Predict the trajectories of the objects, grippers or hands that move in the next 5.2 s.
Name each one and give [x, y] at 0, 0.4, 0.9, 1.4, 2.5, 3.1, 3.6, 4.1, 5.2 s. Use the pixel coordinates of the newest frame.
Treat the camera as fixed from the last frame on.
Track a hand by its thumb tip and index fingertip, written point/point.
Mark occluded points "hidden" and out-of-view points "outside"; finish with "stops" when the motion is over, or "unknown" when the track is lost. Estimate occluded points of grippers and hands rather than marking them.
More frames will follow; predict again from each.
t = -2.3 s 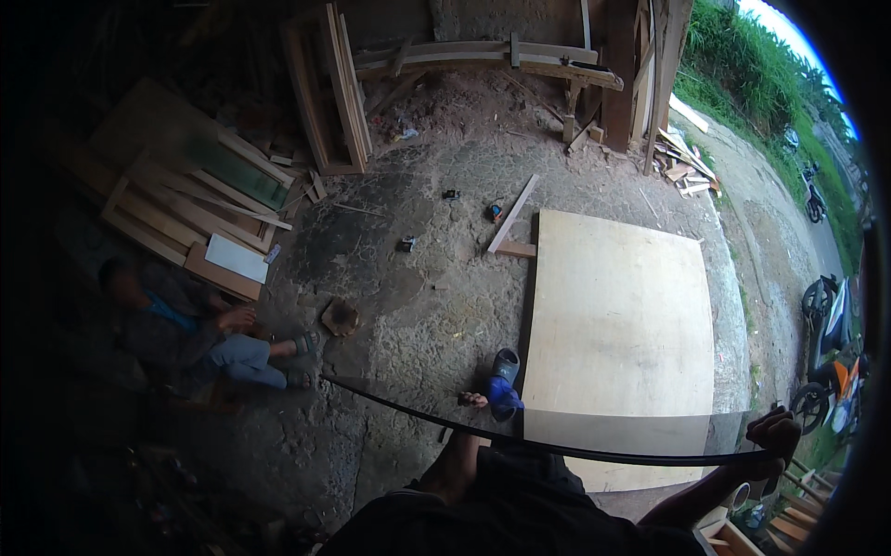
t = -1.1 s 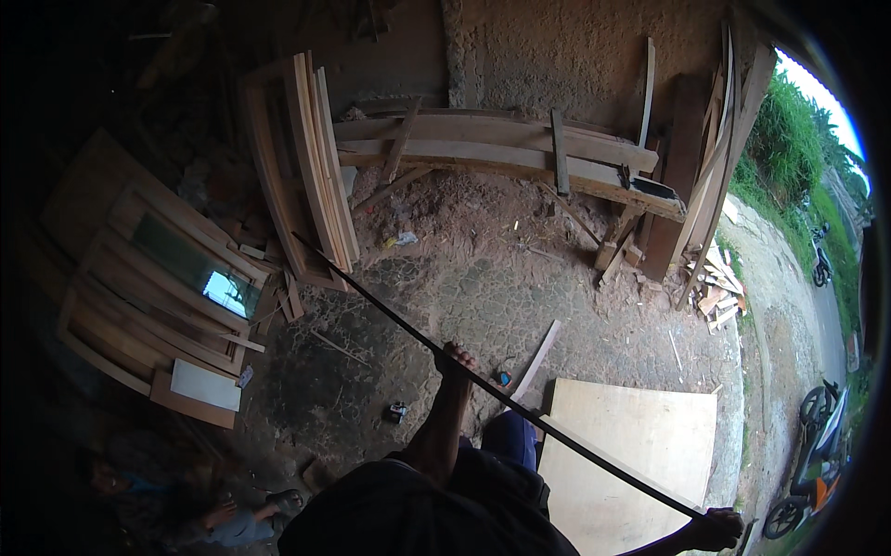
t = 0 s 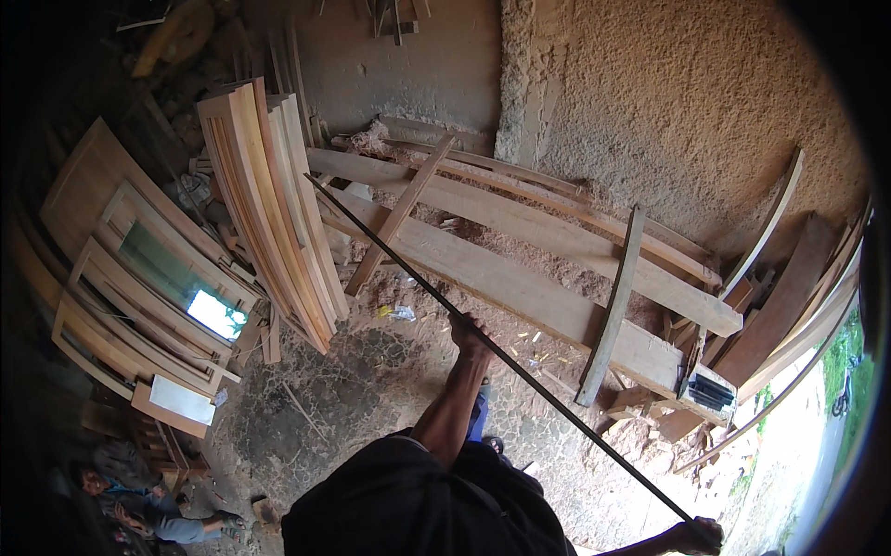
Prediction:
long dark tinted glass pane: [508, 361] [494, 354] [499, 344] [490, 351] [488, 363] [475, 343] [472, 343] [484, 294] [480, 283]
left hand: [454, 315]/[466, 316] [454, 281]/[452, 294] [450, 269]/[447, 279] [449, 284]/[445, 289] [449, 282]/[454, 284] [450, 287]/[460, 282] [449, 292]/[463, 288] [458, 269]/[475, 264] [458, 279]/[467, 288]
right hand: [713, 532]/[715, 542] [730, 478]/[720, 447] [738, 402]/[722, 382] [735, 392]/[716, 370] [721, 390]/[703, 379] [720, 387]/[708, 378] [612, 308]/[616, 275] [579, 280]/[583, 274] [589, 254]/[595, 253]

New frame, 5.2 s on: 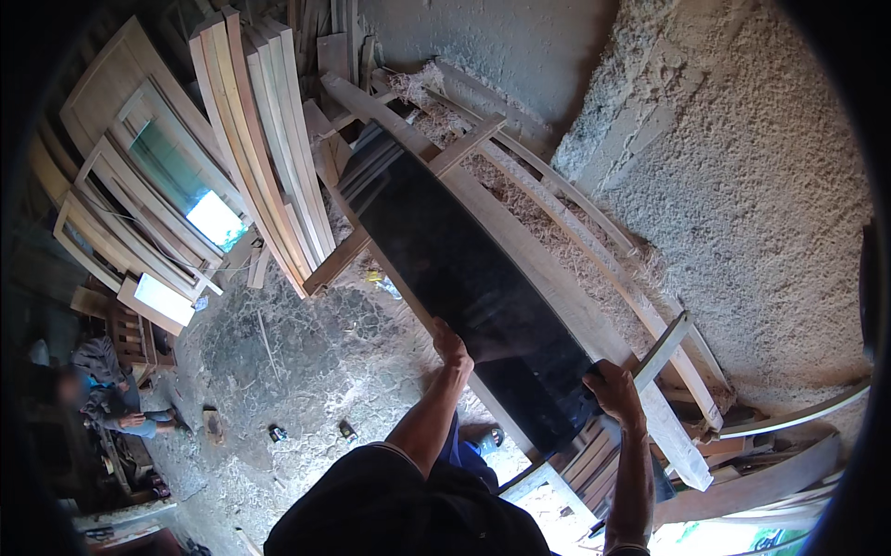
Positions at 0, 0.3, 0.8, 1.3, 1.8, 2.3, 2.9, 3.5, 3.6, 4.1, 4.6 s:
long dark tinted glass pane: [480, 299] [487, 302] [492, 295] [497, 292] [512, 271] stops
left hand: [434, 317]/[447, 323] [436, 318]/[445, 324] [441, 315]/[446, 322] [443, 318]/[451, 326] [406, 383]/[412, 389] [425, 389]/[428, 393] [383, 448]/[371, 440] [441, 514]/[432, 503] [436, 519]/[432, 507] [502, 529]/[501, 525] [570, 493]/[562, 493]
right hand: [589, 378]/[597, 378] [590, 367]/[597, 368] [585, 356]/[595, 361] [583, 344]/[588, 355] [595, 344]/[607, 328] [584, 440]/[592, 425] [566, 454]/[576, 435] [574, 508]/[579, 493] [568, 514]/[574, 499] [548, 537]/[553, 528] [611, 523]/[611, 517]

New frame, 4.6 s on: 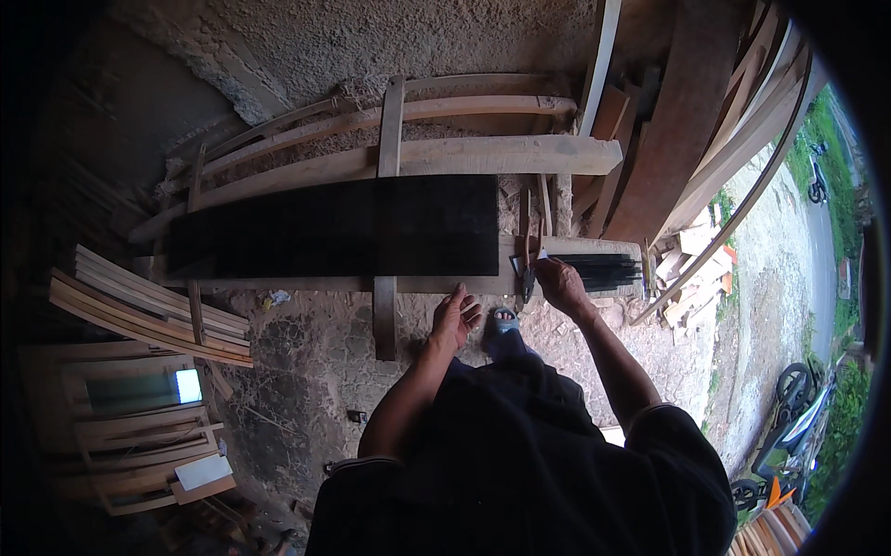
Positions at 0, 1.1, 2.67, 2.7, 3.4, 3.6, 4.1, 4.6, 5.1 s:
left hand: [460, 285]/[465, 293] [464, 264]/[467, 272] [466, 272]/[465, 277] [465, 272]/[465, 277] [461, 268]/[462, 273] [459, 269]/[460, 275] [457, 272]/[460, 280] [458, 274]/[459, 281] [463, 272]/[466, 277]
right hand: [539, 272]/[534, 267] [488, 259]/[494, 266] [495, 267]/[493, 262] [495, 264]/[491, 263] [492, 253]/[492, 262] stops

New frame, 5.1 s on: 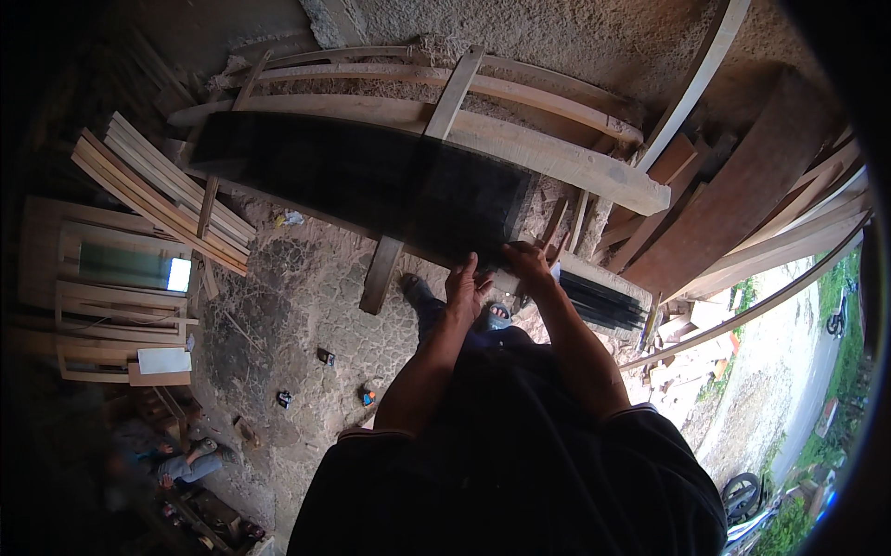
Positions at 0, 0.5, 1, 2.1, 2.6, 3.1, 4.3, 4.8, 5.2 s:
long dark tinted glass pane: [370, 175] [368, 176] [368, 175] [362, 170] [354, 172] [354, 169] [354, 164] [345, 169] [341, 171]

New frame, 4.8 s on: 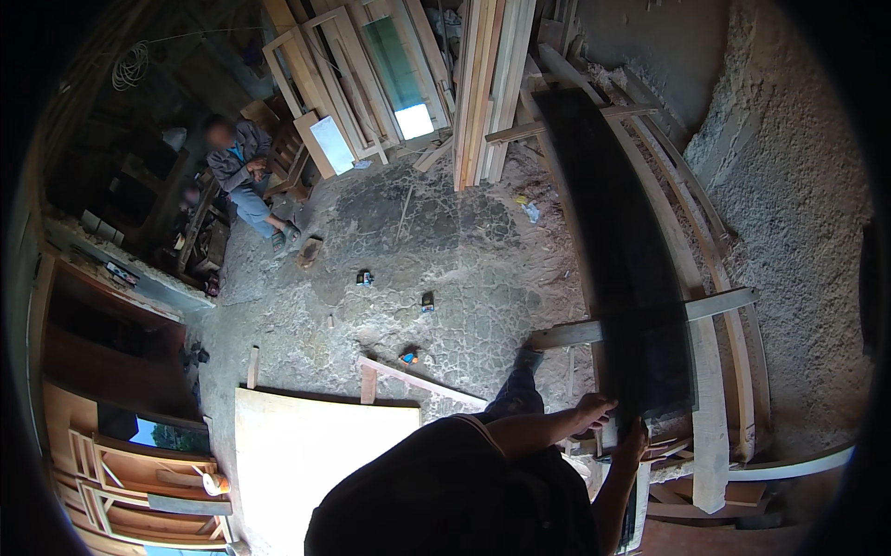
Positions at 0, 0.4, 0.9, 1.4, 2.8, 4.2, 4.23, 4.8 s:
long dark tinted glass pane: [626, 253] [623, 251] [623, 251] [623, 254] [623, 249] [635, 282] stops
pliers with reddish handles: [661, 448] [661, 448] [661, 448] [661, 448] [635, 456] [629, 470] [627, 475] [616, 461]
right hand: [641, 417]/[631, 418] [632, 421]/[631, 419] [635, 444]/[639, 440] [642, 462]/[651, 444] [653, 452]/[646, 433] [588, 480]/[607, 471] [589, 481]/[610, 473] [581, 466]/[586, 457]

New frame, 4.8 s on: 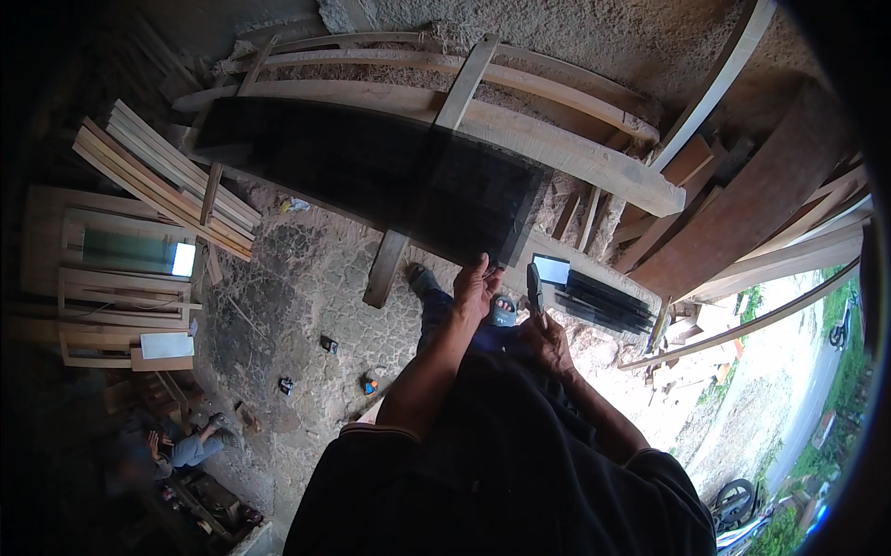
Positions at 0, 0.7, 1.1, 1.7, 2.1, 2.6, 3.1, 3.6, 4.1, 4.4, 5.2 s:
pliers with reddish handles: [536, 297] [529, 300] [520, 306] [503, 312] [498, 308] stops
right hand: [527, 322]/[524, 310] [526, 323]/[525, 316] [522, 327]/[523, 326] [508, 332]/[509, 323] [501, 332]/[504, 325] stops

